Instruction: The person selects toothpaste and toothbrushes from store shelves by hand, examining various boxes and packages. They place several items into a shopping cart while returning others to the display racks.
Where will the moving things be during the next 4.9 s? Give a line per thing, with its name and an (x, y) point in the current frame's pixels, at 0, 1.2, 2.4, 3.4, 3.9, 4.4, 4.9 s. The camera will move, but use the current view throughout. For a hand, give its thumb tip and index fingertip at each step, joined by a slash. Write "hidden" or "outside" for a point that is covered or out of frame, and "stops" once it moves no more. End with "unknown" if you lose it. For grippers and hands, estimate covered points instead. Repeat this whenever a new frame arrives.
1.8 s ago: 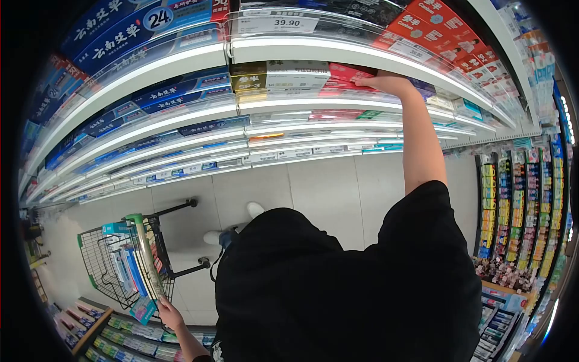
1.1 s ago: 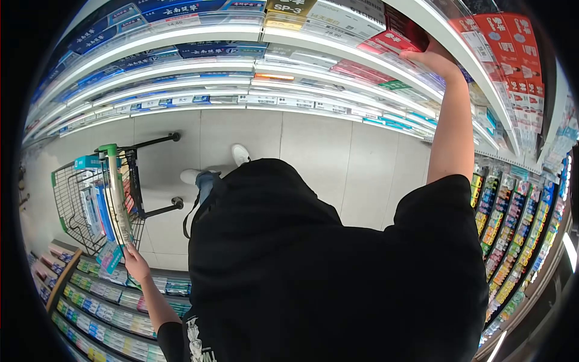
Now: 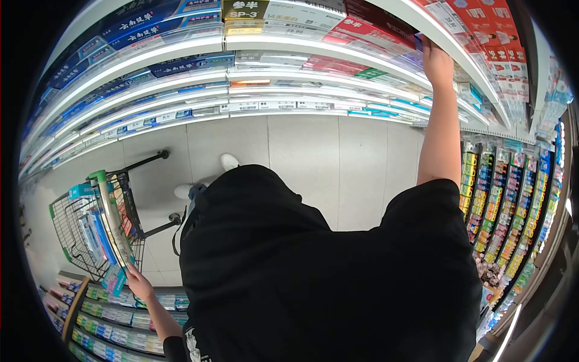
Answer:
green-trimmed wire shopping cart: (95, 228) (88, 270) (66, 267) (61, 276) (47, 270) hidden hidden
white and teal BOP toothpaste box: hidden (88, 271) (81, 255) (71, 255) hidden hidden hidden
left hand: (130, 265)/(127, 264) (134, 282)/(140, 291) (94, 270)/(84, 270) (94, 277)/(97, 283) (74, 279)/(79, 285) (61, 277)/(66, 284) (54, 276)/(58, 283)
right hand: (418, 38)/(424, 29) (168, 182)/(148, 179) (91, 255)/(91, 244) (67, 253)/(59, 247) unknown

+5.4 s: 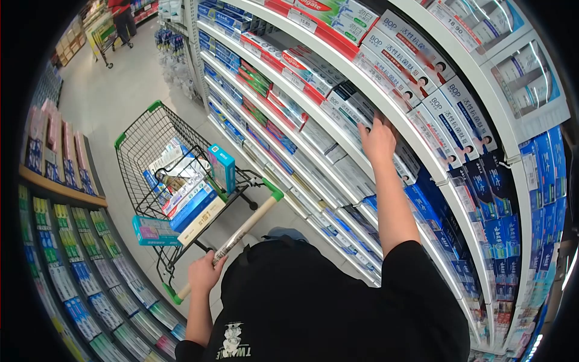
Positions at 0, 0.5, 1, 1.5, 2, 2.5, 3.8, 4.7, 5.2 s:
green-trimmed wire shopping cart: (179, 181) (175, 178) (180, 177) (168, 188) (170, 190) (169, 189) (199, 175) (230, 206) (250, 221)
bright blue toothpaste box: (193, 207) (193, 207) (193, 207) (193, 207) (193, 207) (192, 218) (346, 193) (429, 199) (425, 196)
left hand: (226, 257)/(212, 262) (219, 260)/(205, 264) (219, 261)/(206, 262) (214, 258)/(209, 266) (181, 228)/(171, 218) (180, 242)/(175, 230) (236, 240)/(233, 246) (265, 250)/(254, 253) (293, 271)/(283, 273)
right hand: (359, 126)/(376, 117) (350, 121)/(375, 99) (379, 151)/(400, 129) (256, 209)/(254, 201) (237, 213)/(244, 208) (233, 206)/(233, 186) (366, 218)/(375, 203) (447, 216)/(454, 209) (434, 217)/(443, 215)

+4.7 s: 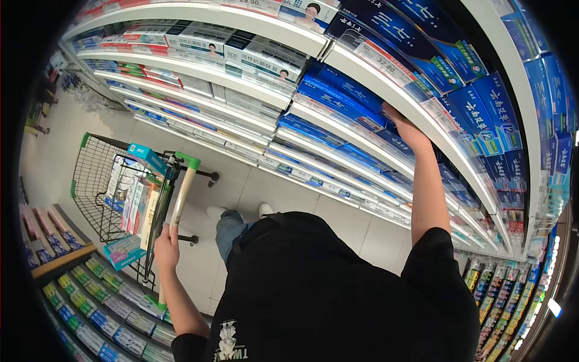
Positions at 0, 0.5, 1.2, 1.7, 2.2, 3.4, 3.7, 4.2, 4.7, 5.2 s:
green-trimmed wire shopping cart: (127, 199) (143, 204) (161, 226) (161, 220) (143, 215) (93, 205) (83, 203) (75, 193) (71, 188) (68, 180)
red, white and teal Colgate toothpaste box: (138, 206) (138, 206) (138, 206) (192, 213) (200, 222) (145, 36) (155, 22) (146, 26) (142, 27) (142, 27)
red and purple Colgate 360 toothpaste box: (129, 204) (129, 204) (129, 204) (129, 204) (129, 204) (129, 204) (129, 204) (129, 204) (129, 204) (100, 190)
left hand: (174, 226)/(171, 232) (208, 238)/(203, 243) (233, 248)/(233, 244) (189, 240)/(176, 236) (194, 258)/(182, 254) (148, 233)/(145, 245) (130, 229)/(128, 241) (111, 222)/(111, 233) (103, 218)/(106, 228) (98, 206)/(86, 199)
right hand: (383, 106)/(394, 95) (362, 114)/(383, 108) (297, 171)/(291, 159) (238, 223)/(241, 213) (222, 217)/(199, 203) (142, 57)/(158, 39) (158, 29)/(184, 11) (155, 30)/(181, 6) (113, 152)/(105, 146) (114, 185)/(117, 172)

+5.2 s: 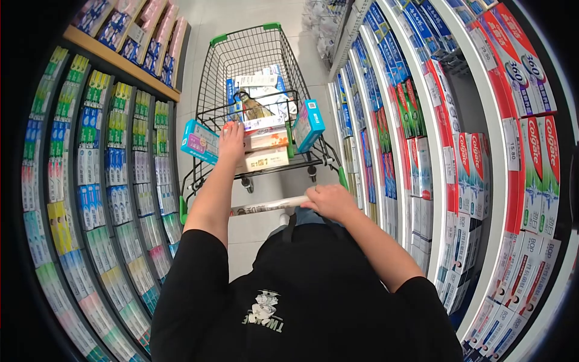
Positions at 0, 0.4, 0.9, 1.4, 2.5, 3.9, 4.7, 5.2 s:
green-trimmed wire shopping cart: (253, 104) (270, 103) (280, 101) (272, 91) (267, 56) (290, 67) stops
red, white and teal Colgate toothpaste box: (479, 174) (479, 174) (479, 174) (479, 174) (479, 174) (479, 174) (407, 147) (295, 91)
red and purple Colgate 360 toothpaste box: (256, 125) (269, 132) (331, 145) (450, 64) (406, 79) (291, 82) stops
left hand: (242, 143)/(239, 122) (241, 150)/(239, 135) (290, 187)/(273, 163) (282, 197)/(265, 195) (266, 139)/(272, 129) (292, 107)/(294, 92) (293, 128)/(297, 106) (274, 99)/(275, 85)
right hand: (303, 206)/(316, 197) (310, 195)/(316, 177) (357, 155)/(354, 139) (454, 93)/(468, 81) (419, 107)/(430, 90) (309, 143)/(320, 130) (414, 172)/(428, 155) (317, 139)/(329, 117)

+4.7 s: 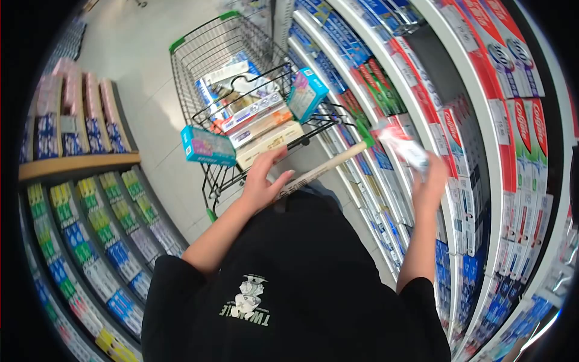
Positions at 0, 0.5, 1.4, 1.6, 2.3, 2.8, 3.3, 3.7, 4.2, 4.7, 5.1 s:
green-trimmed wire shopping cart: (246, 101) (246, 101) (246, 101) (257, 92) (256, 93) (245, 96) (245, 96) (245, 96) (276, 114) (295, 141) (313, 176)
white and teal BOP toothpaste box: (485, 192) (485, 192) (485, 192) (485, 192) (481, 204) (347, 178) (257, 110) (256, 101) (261, 149) stops
red, white and teal Colgate toothpaste box: (404, 148) (266, 121) (254, 125) stops
left hand: (292, 173)/(285, 148) (249, 140)/(243, 125) (280, 147)/(282, 135) (297, 184)/(304, 171) (297, 186)/(305, 174) (316, 191)/(329, 157) (238, 129)/(230, 115) (242, 130)/(241, 108) (302, 186)/(301, 174) (301, 212)/(301, 199) (304, 229)/(304, 218)
right hand: (416, 168)/(426, 151) (314, 167)/(317, 142) (335, 166)/(343, 144) (440, 171)/(459, 164) (469, 211)/(483, 208) (353, 191)/(355, 171) (322, 180)/(321, 157) (320, 184)/(319, 157) (320, 189)/(320, 165) (423, 230)/(434, 219) (468, 274)/(482, 274)

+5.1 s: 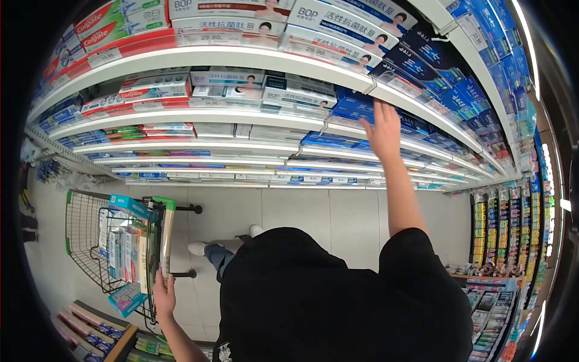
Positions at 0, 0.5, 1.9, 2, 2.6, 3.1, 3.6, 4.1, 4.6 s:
green-trimmed wire shopping cart: (113, 246) (136, 255) (165, 268) (164, 267) (177, 276) (231, 284) (277, 279) (318, 258) (345, 244)
bright blue toothpaste box: (360, 104) (365, 107) (192, 270) (191, 266) (193, 250) stops
left hand: (169, 276)/(164, 268) (197, 293)/(187, 284) (185, 293)/(186, 294) (184, 290)/(186, 292) (225, 304)/(231, 312) (281, 301)/(277, 311) (324, 291)/(315, 304) (347, 281)/(339, 286) (362, 255)/(358, 268)
right hand: (362, 119)/(374, 98) (377, 124)/(391, 103) (240, 241)/(244, 236) (239, 239)/(245, 233) (243, 235)/(251, 231) (280, 237)/(285, 233) (319, 230)/(321, 228) (381, 197)/(385, 183) (439, 143)/(447, 129)

